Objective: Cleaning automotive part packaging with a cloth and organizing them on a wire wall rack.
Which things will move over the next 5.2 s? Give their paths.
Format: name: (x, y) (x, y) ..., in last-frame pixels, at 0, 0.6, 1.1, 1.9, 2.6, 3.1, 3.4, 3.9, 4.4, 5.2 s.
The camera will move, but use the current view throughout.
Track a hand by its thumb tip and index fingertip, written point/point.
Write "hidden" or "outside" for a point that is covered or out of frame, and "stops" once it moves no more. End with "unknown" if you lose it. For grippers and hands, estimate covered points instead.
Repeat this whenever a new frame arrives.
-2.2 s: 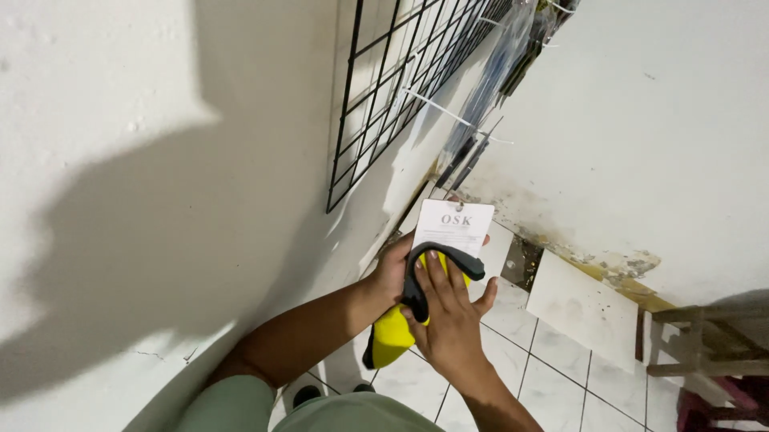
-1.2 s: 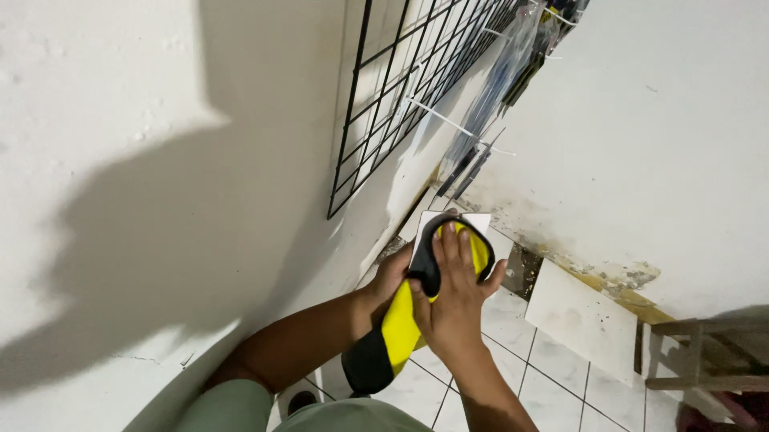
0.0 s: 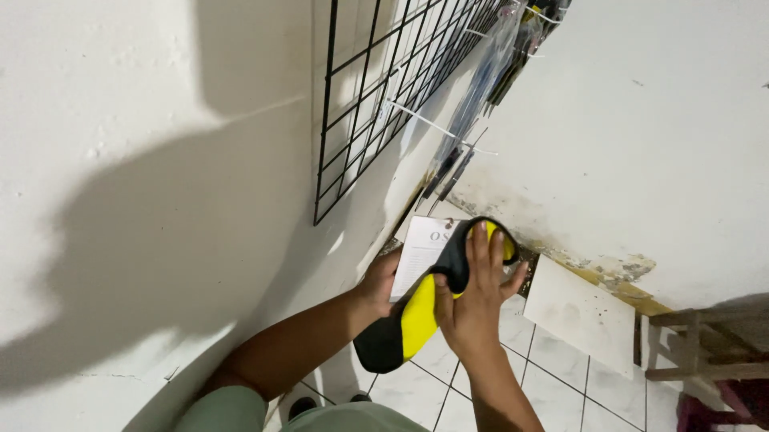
OSK brake pad blister pack: (434, 259) (440, 252) (436, 246) (438, 231) (440, 234) (435, 248) (436, 253) (449, 253) (451, 242) (433, 236)
yellow and gray cleaning cloth: (437, 292) (438, 292) (429, 311) (426, 317) (427, 303) (437, 290) (439, 285) (423, 289) (419, 281) (403, 313)
left hand: (413, 251)/(432, 259) (417, 244)/(439, 246) (415, 238)/(440, 243) (418, 219)/(457, 208) (416, 227)/(438, 229) (407, 234)/(429, 234) (414, 240)/(434, 241) (422, 242)/(431, 250) (419, 230)/(442, 240) (408, 227)/(436, 222)
right hand: (434, 275)/(467, 232) (434, 284)/(461, 242) (421, 310)/(445, 267) (423, 314)/(429, 277) (433, 291)/(451, 251) (438, 274)/(460, 231) (434, 267)/(457, 226) (400, 281)/(420, 238) (403, 286)/(418, 246) (386, 324)/(398, 285)

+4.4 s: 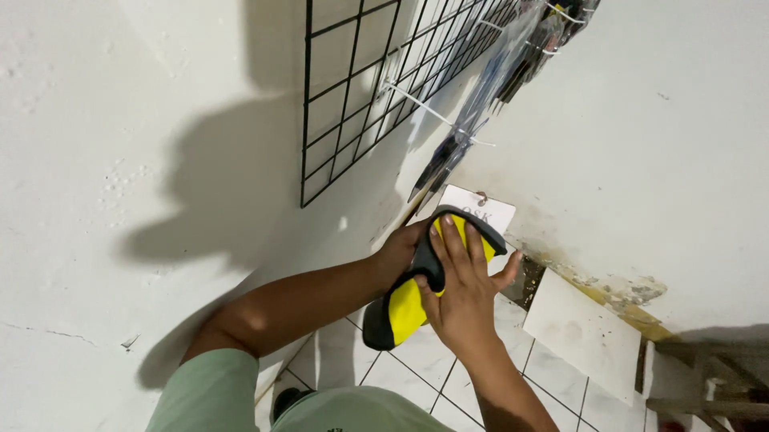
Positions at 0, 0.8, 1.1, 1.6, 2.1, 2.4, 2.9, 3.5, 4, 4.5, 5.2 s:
OSK brake pad blister pack: (464, 233) (445, 226) (443, 226) (452, 233) (468, 231) (462, 234) (448, 229) (451, 238) (455, 234) (450, 226) (448, 226)
yellow and gray cleaning cloth: (430, 271) (413, 304) (411, 307) (423, 276) (445, 266) (443, 269) (424, 294) (455, 272) (442, 295) (440, 295) (434, 299)
left hand: (431, 220)/(455, 230) (420, 216)/(448, 211) (418, 218)/(444, 216) (420, 226)/(441, 233) (437, 239)/(450, 247) (434, 229)/(452, 238) (421, 223)/(440, 225) (422, 228)/(444, 233) (430, 227)/(452, 226) (424, 223)/(447, 220) (422, 220)/(445, 221)
right hand: (414, 276)/(429, 234) (395, 315)/(408, 275) (400, 315)/(416, 276) (395, 291)/(411, 244) (427, 257)/(448, 208) (426, 265)/(447, 215) (417, 297)/(432, 254) (454, 256)/(483, 210) (440, 289)/(468, 247) (439, 294)/(462, 252) (425, 298)/(445, 257)

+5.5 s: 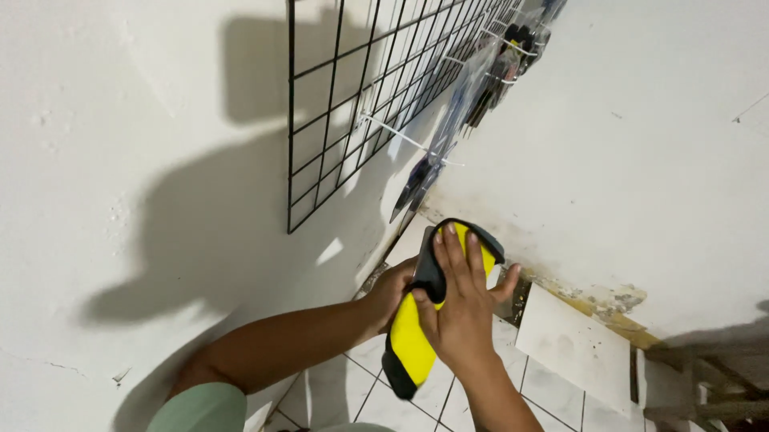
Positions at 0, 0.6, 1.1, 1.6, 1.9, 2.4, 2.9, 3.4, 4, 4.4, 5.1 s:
OSK brake pad blister pack: (452, 264) (456, 261) (439, 250) (451, 267) (444, 265) (435, 262) (442, 229) (463, 244) (495, 235) (465, 239) (445, 249)
yellow and gray cleaning cloth: (436, 300) (429, 301) (407, 336) (427, 308) (430, 314) (432, 295) (431, 293) (430, 310) (469, 294) (453, 283) (464, 297)
left hand: (423, 269)/(437, 274) (424, 262)/(439, 271) (412, 242)/(435, 246) (424, 265)/(441, 271) (421, 256)/(439, 257) (414, 265)/(427, 260) (421, 219)/(438, 216) (433, 225)/(451, 213) (471, 257)/(484, 203) (452, 250)/(460, 194) (466, 289)/(426, 205)
right hand: (410, 288)/(436, 240) (405, 303)/(427, 257) (399, 336)/(409, 297) (416, 294)/(439, 249) (433, 289)/(457, 246) (436, 273)/(462, 233) (440, 274)/(460, 237) (478, 270)/(502, 250) (494, 275)/(512, 261) (443, 295)/(448, 276) (462, 295)/(467, 300)

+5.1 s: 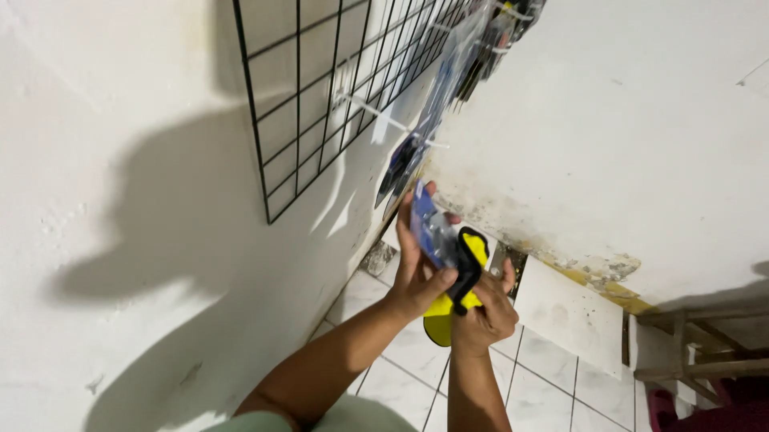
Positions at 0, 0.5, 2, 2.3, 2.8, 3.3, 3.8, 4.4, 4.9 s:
OSK brake pad blister pack: (435, 234) (439, 231) (440, 239) (440, 242) (439, 246) (435, 248) (439, 247) (452, 259) (451, 258)
yellow and gray cleaning cloth: (460, 281) (451, 297) (435, 307) (416, 309) (421, 318) (414, 313) (428, 308) (440, 299) (439, 291)
left hand: (460, 273)/(411, 190) (446, 267)/(420, 194) (410, 227)/(462, 223) (410, 232)/(454, 224) (409, 237)/(453, 226) (404, 239)/(450, 225) (407, 244)/(452, 237) (408, 246)/(448, 255) (409, 243)/(444, 246)
right hand: (458, 279)/(464, 284) (446, 294)/(453, 278) (441, 313)/(455, 281) (410, 314)/(424, 280) (404, 317)/(429, 278) (394, 325)/(417, 286) (408, 314)/(436, 277) (423, 308)/(455, 265) (432, 290)/(461, 249)

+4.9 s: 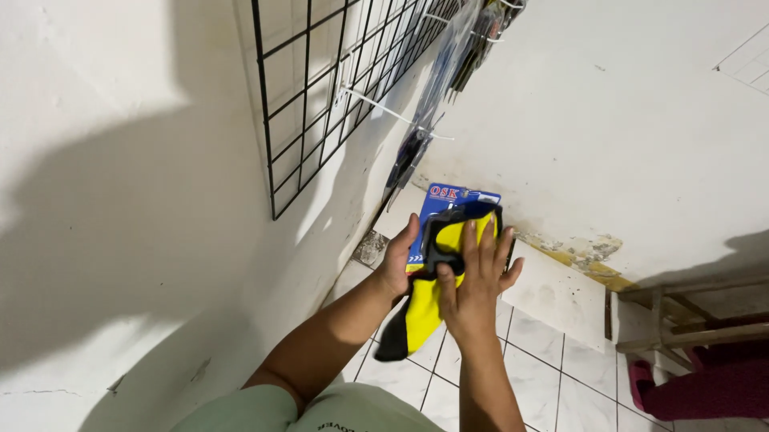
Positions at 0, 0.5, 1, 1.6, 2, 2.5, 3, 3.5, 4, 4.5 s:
OSK brake pad blister pack: (453, 232) (457, 234) (468, 235) (471, 231) (478, 231) (479, 226) (482, 199) (451, 182) (470, 192) (465, 193)
yellow and gray cleaning cloth: (441, 268) (448, 258) (459, 255) (452, 250) (457, 246) (453, 245) (442, 257) (421, 243) (429, 253) (428, 258)
left hand: (409, 216)/(446, 220) (419, 222)/(457, 228) (428, 227)/(466, 234) (426, 208)/(463, 217) (409, 204)/(450, 220) (438, 176)/(495, 206) (442, 175)/(499, 190) (426, 199)/(468, 171) (431, 189)/(474, 175) (432, 171)/(487, 188)
right hand: (434, 267)/(466, 224) (442, 255)/(473, 213) (449, 247)/(491, 203) (434, 243)/(459, 201) (436, 234)/(462, 193) (434, 236)/(459, 193) (416, 263)/(445, 223) (393, 241)/(420, 197) (411, 250)/(439, 209) (411, 258)/(434, 221)

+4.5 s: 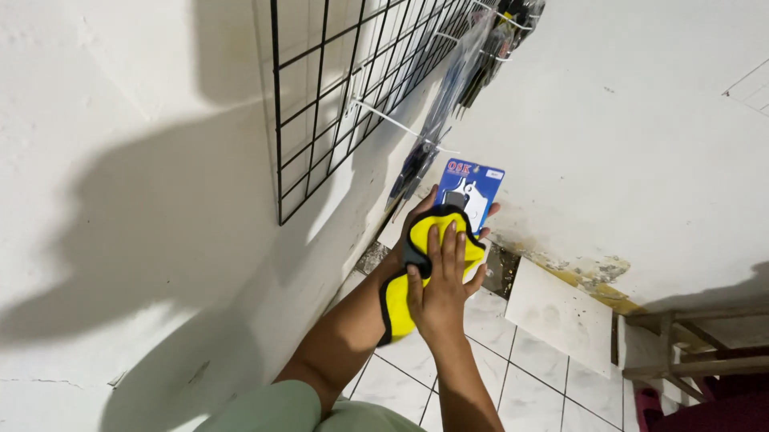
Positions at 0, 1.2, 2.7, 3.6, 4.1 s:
yellow and gray cleaning cloth: (429, 264) (428, 245) (436, 277) (449, 277) (447, 280)
left hand: (432, 181)/(485, 197) (419, 182)/(466, 181) (432, 181)/(486, 194) (426, 183)/(457, 182) (423, 176)/(479, 189)
right hand: (412, 265)/(434, 227) (412, 235)/(432, 198) (419, 276)/(423, 243) (439, 282)/(435, 249) (442, 287)/(436, 255)

